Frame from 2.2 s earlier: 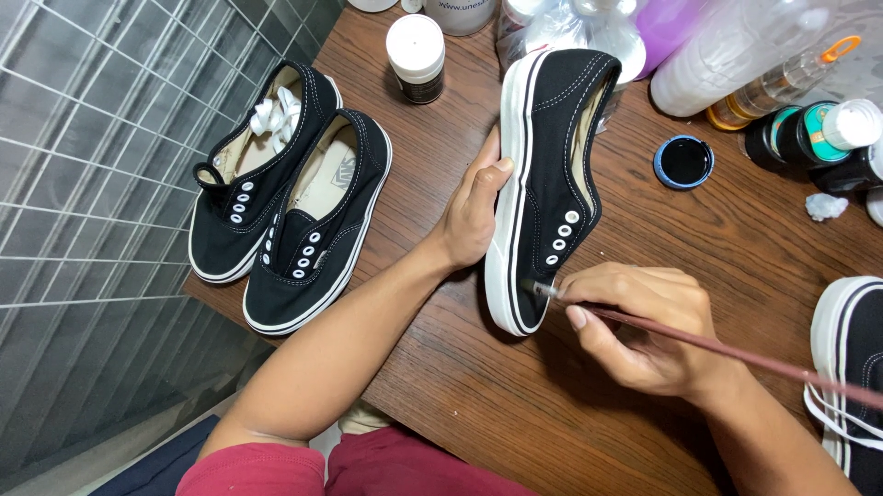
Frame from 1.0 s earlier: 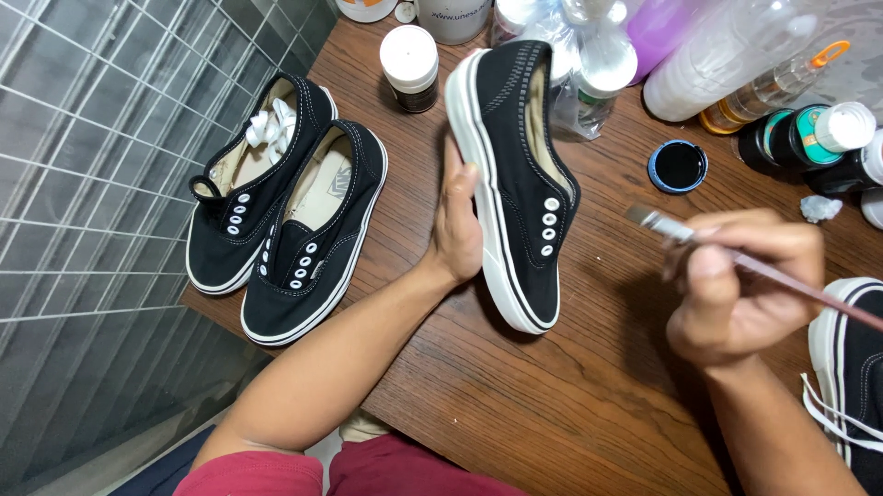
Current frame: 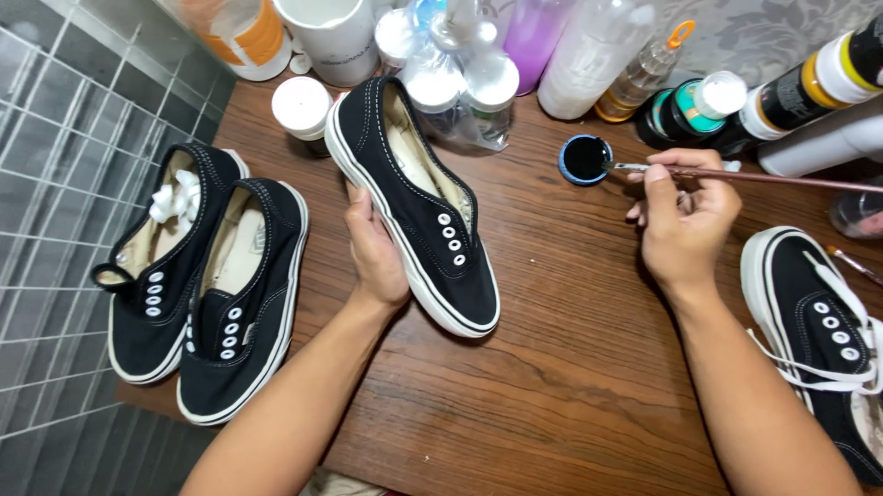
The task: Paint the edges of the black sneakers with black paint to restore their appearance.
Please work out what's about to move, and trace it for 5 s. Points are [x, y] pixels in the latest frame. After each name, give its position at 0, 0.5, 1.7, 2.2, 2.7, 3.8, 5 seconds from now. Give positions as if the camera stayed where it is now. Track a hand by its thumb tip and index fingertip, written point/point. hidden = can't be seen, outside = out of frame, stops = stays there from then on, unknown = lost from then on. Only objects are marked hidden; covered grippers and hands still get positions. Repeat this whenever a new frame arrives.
paintbrush with long reddish-brown handle: [745, 176] [746, 181] [698, 220] [693, 219] [703, 219] [737, 207] [627, 350]
left hand: [357, 190]/[379, 154] [357, 193]/[373, 148] [366, 192]/[349, 143] [369, 192]/[351, 142] [369, 192]/[351, 142] [357, 194]/[370, 146] [367, 189]/[379, 142]
right hand: [656, 164]/[656, 163] [649, 159]/[651, 155] [622, 161]/[615, 150] [620, 163]/[611, 149] [624, 163]/[617, 150] [639, 167]/[635, 160] [548, 320]/[550, 309]

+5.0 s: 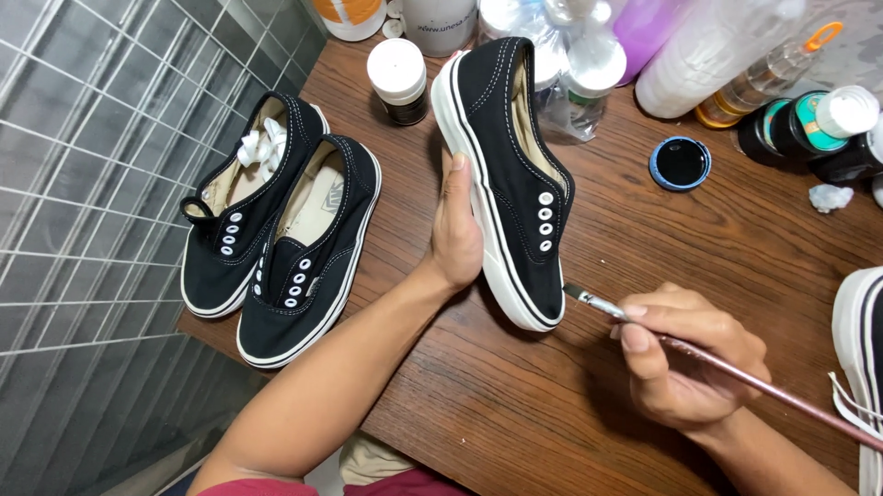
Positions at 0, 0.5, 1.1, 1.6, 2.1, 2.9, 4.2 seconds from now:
black canvas sneaker with white sole: [508, 185] [500, 186] [500, 183] [505, 186] [489, 184] [492, 180] [500, 177]
paintbrush with long reddish-brown handle: [726, 366] [714, 378] [715, 384] [713, 386] [691, 339] [687, 361] [664, 342]
left hand: [456, 158]/[471, 113] [448, 166]/[445, 119] [448, 160]/[452, 116] [455, 155]/[476, 115] [443, 144]/[462, 99] [446, 142]/[469, 104] [449, 135]/[491, 113]
right hand: [634, 321]/[637, 309] [613, 316]/[603, 295] [613, 335]/[597, 312] [613, 341]/[597, 330] [586, 287]/[583, 278] [582, 296]/[573, 286] [557, 309]/[547, 298]

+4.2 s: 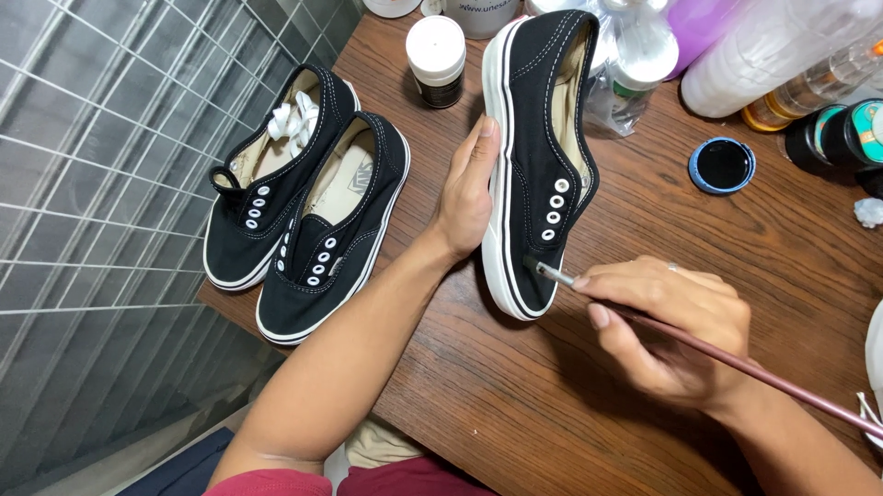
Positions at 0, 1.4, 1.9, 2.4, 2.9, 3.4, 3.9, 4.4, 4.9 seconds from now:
paintbrush with long reddish-brown handle: [706, 347] [701, 345] [703, 350] [710, 341] [710, 331] [702, 332] [703, 333] [707, 328] [705, 325]
right hand: [593, 306]/[581, 294] [580, 310]/[569, 305] [586, 309]/[572, 296] [590, 309]/[574, 302] [586, 314]/[571, 313] [585, 307]/[565, 302] [588, 309]/[570, 302] [585, 312]/[569, 308] [584, 314]/[566, 312]

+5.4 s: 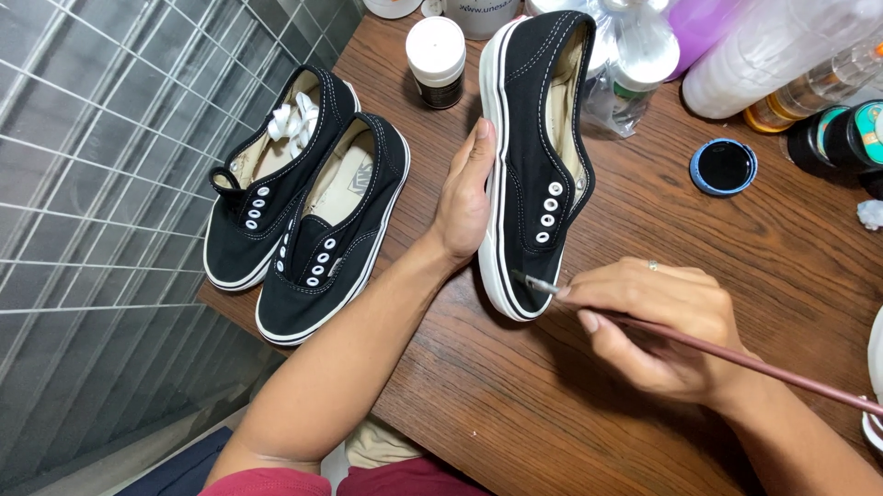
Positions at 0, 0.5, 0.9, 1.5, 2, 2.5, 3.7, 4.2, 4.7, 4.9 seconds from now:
paintbrush with long reddish-brown handle: [701, 346] [714, 349] [709, 356] [709, 344] [700, 342] [707, 333] [715, 339] [717, 344] [728, 348] [731, 352]
left hand: [482, 121]/[527, 101] [482, 125]/[521, 101] [482, 127]/[517, 102] [483, 128]/[515, 100] [486, 128]/[526, 101] [485, 127]/[525, 105] [483, 125]/[524, 108] [481, 127]/[520, 107] [485, 132]/[506, 93] [489, 137]/[504, 91]
right hand: [585, 313]/[565, 307] [594, 307]/[577, 298] [590, 314]/[578, 306] [594, 314]/[580, 310] [590, 307]/[571, 299] [591, 311]/[576, 303] [586, 318]/[568, 318] [590, 314]/[578, 311] [609, 302]/[599, 298] [620, 306]/[606, 304]

